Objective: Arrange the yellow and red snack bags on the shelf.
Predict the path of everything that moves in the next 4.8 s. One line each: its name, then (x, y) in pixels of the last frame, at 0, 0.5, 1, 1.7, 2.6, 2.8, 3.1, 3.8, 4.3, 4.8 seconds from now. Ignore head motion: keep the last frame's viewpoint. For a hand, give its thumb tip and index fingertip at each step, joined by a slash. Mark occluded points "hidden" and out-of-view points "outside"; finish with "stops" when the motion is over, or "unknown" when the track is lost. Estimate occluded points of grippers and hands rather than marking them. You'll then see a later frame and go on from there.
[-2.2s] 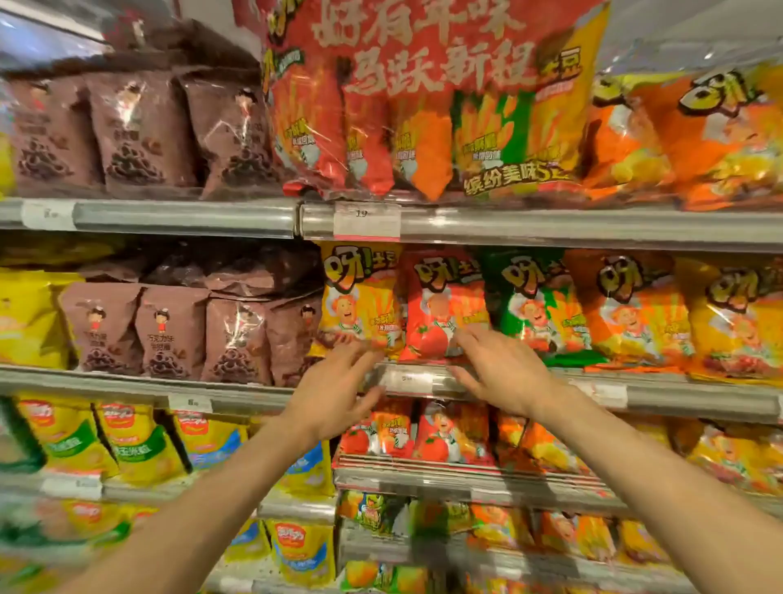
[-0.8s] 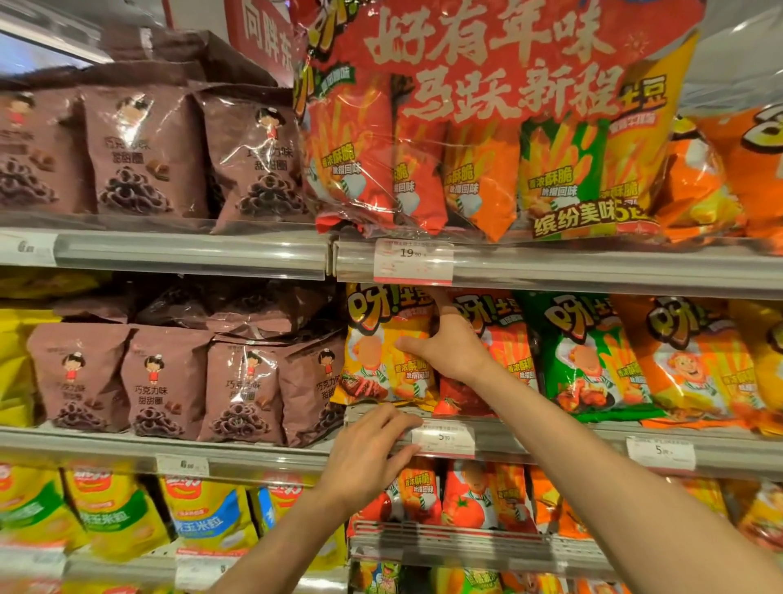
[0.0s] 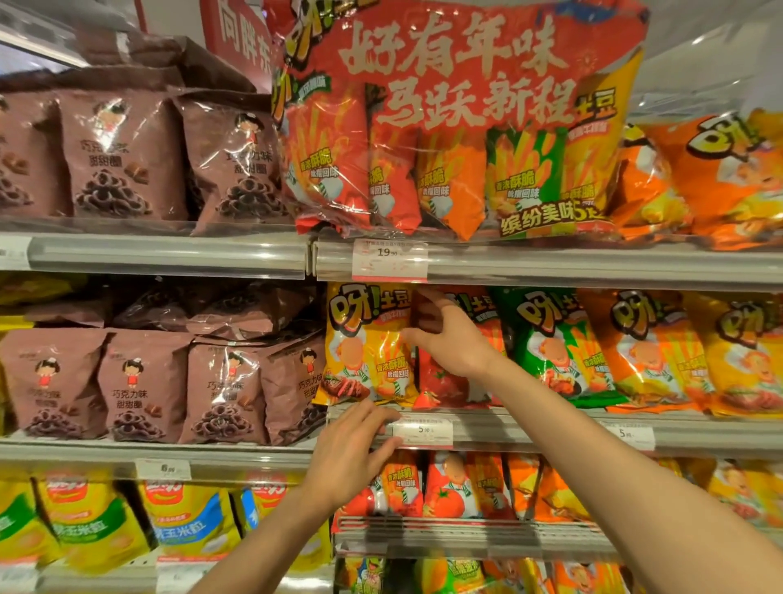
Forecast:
left hand: (401, 441)/(398, 421) (413, 437)/(403, 417) (407, 439)/(403, 416) (410, 435)/(404, 415) (429, 546)/(414, 498) (488, 540)/(463, 496) (586, 505)/(556, 466) (615, 446)/(605, 425) stops
right hand: (401, 331)/(416, 289) (478, 351)/(495, 307) (462, 356)/(487, 303) (460, 356)/(493, 316) (540, 578)/(554, 543) (604, 571)/(603, 537) (702, 524)/(694, 498) (659, 432)/(653, 424) (636, 360)/(628, 330) (573, 342)/(583, 290)

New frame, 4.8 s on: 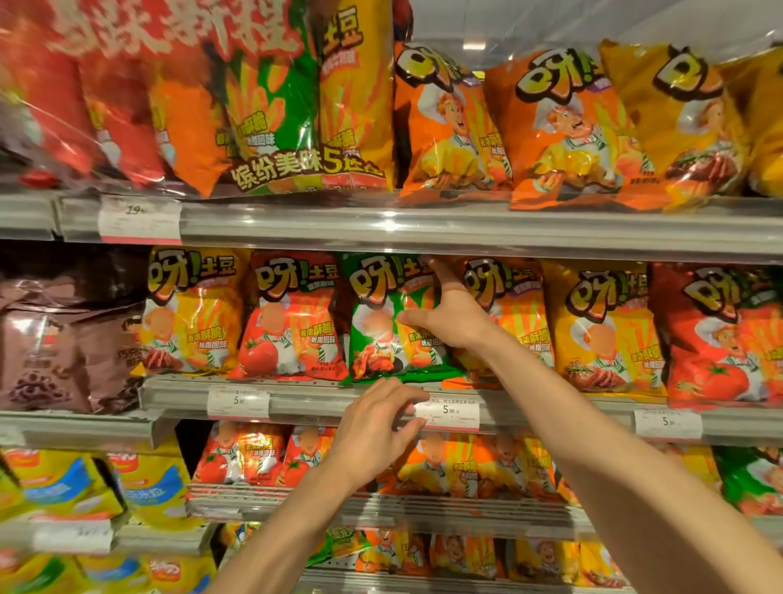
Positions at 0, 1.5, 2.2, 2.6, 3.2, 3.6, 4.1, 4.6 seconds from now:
orange potato stick bag: (507, 312) (494, 320) (494, 324) (490, 320) stops
left hand: (424, 418)/(428, 397) (441, 422)/(436, 402) (439, 420)/(438, 400) (438, 419)/(437, 399) (434, 434)/(432, 404) (432, 542)/(428, 500) (573, 561)/(551, 520) (671, 479)/(647, 442)
right hand: (399, 313)/(429, 257) (510, 335)/(541, 296) (499, 322)/(526, 269) (493, 316)/(528, 268) (502, 421)/(515, 381) (530, 587)/(542, 543) (679, 581)/(666, 545) (768, 480)/(754, 462)

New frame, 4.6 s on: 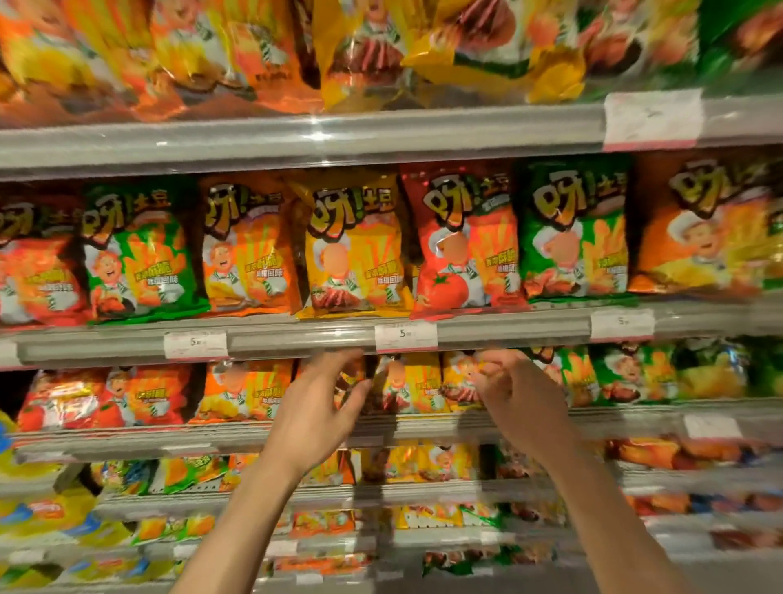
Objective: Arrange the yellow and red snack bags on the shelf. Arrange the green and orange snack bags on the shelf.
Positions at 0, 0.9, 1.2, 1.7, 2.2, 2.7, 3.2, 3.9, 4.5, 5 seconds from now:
left hand: (368, 384)/(364, 354) (378, 346)/(378, 324) (377, 346)/(378, 323) (374, 346)/(378, 322) (373, 346)/(377, 322) (389, 346)/(386, 329) (394, 344)/(387, 324) (393, 346)/(386, 323) (452, 447)/(448, 422) (591, 386)/(575, 356)
right hand: (475, 377)/(477, 362) (432, 286)/(429, 277) (369, 255)/(379, 199) (355, 256)/(375, 187) (354, 260)/(380, 187) (480, 229)/(499, 199) (491, 220)/(498, 224) (481, 262)/(527, 241) (545, 472)/(553, 443) (702, 388)/(697, 370)

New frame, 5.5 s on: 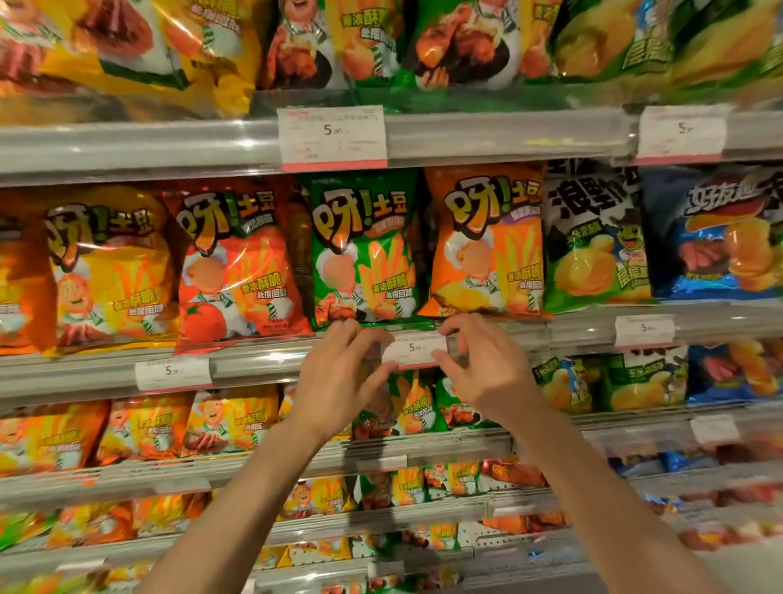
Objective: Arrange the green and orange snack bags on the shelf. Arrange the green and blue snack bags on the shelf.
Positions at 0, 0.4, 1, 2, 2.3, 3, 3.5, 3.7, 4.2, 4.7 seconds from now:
left hand: (393, 363)/(385, 341) (390, 365)/(385, 337) (390, 363)/(387, 336) (409, 364)/(399, 333) (409, 363)/(399, 333) (398, 368)/(394, 339) (443, 473)/(423, 426) (518, 526)/(494, 477) (635, 380)/(600, 344) (631, 339)/(620, 317)
right hand: (436, 350)/(443, 331) (419, 293)/(425, 269) (369, 260)/(396, 180) (476, 287)/(529, 215) (464, 299)/(512, 230) (461, 338)/(527, 294) (505, 496)/(525, 439) (580, 539)/(572, 509) (693, 398)/(684, 375) (673, 311)/(667, 307)

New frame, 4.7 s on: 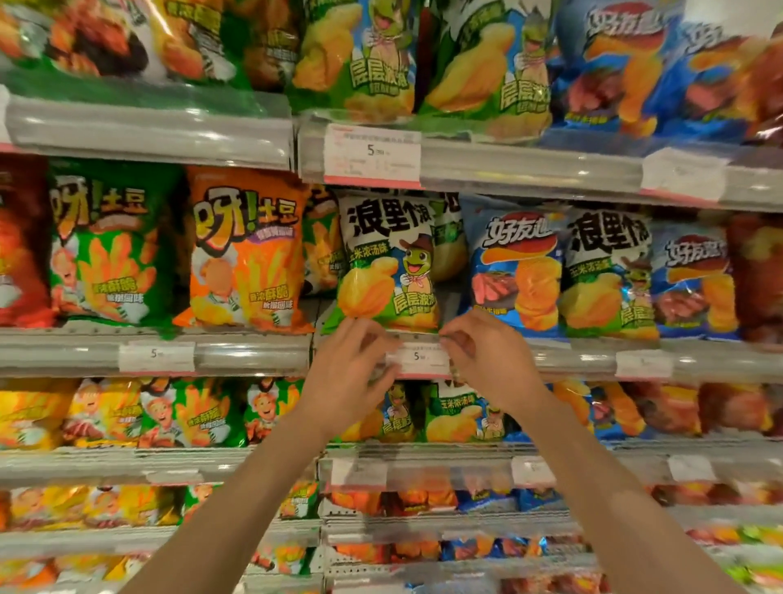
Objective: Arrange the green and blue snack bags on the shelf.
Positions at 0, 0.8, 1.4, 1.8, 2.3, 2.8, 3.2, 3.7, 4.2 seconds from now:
left hand: (396, 367)/(391, 344) (406, 369)/(399, 341) (406, 368)/(400, 343) (407, 369)/(405, 341) (424, 367)/(418, 338) (422, 369)/(416, 340) (422, 368)/(415, 339) (417, 380)/(412, 353) (452, 419)/(439, 376)
right hand: (445, 343)/(444, 338) (422, 281)/(432, 240) (392, 293)/(412, 215) (432, 267)/(451, 216) (512, 281)/(548, 223) (501, 299)/(535, 221) (492, 292)/(530, 220) (489, 387)/(514, 348) (514, 430)/(523, 381)

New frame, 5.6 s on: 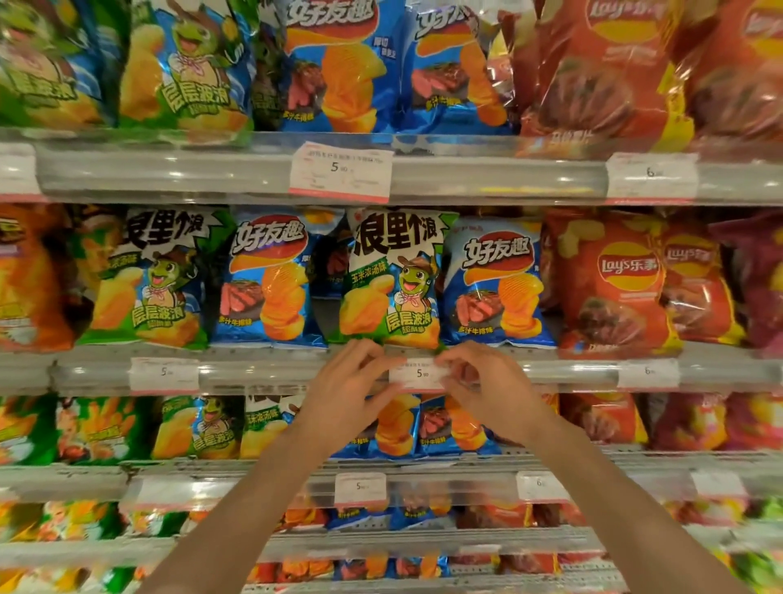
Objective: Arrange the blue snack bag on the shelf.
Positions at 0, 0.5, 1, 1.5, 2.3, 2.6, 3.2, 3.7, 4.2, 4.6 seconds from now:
left hand: (399, 384)/(397, 359) (396, 386)/(398, 359) (395, 385)/(399, 359) (397, 390)/(397, 359) (412, 386)/(405, 358) (412, 388)/(405, 358) (410, 387)/(405, 357) (418, 416)/(408, 380) (373, 502)/(356, 451) (273, 476)/(277, 428)
right hand: (446, 379)/(436, 362) (381, 295)/(401, 233) (387, 308)/(413, 238) (461, 292)/(464, 270) (501, 312)/(529, 250) (503, 310)/(531, 248) (499, 316)/(529, 256) (494, 394)/(527, 340) (453, 527)/(481, 471) (388, 502)/(415, 468)

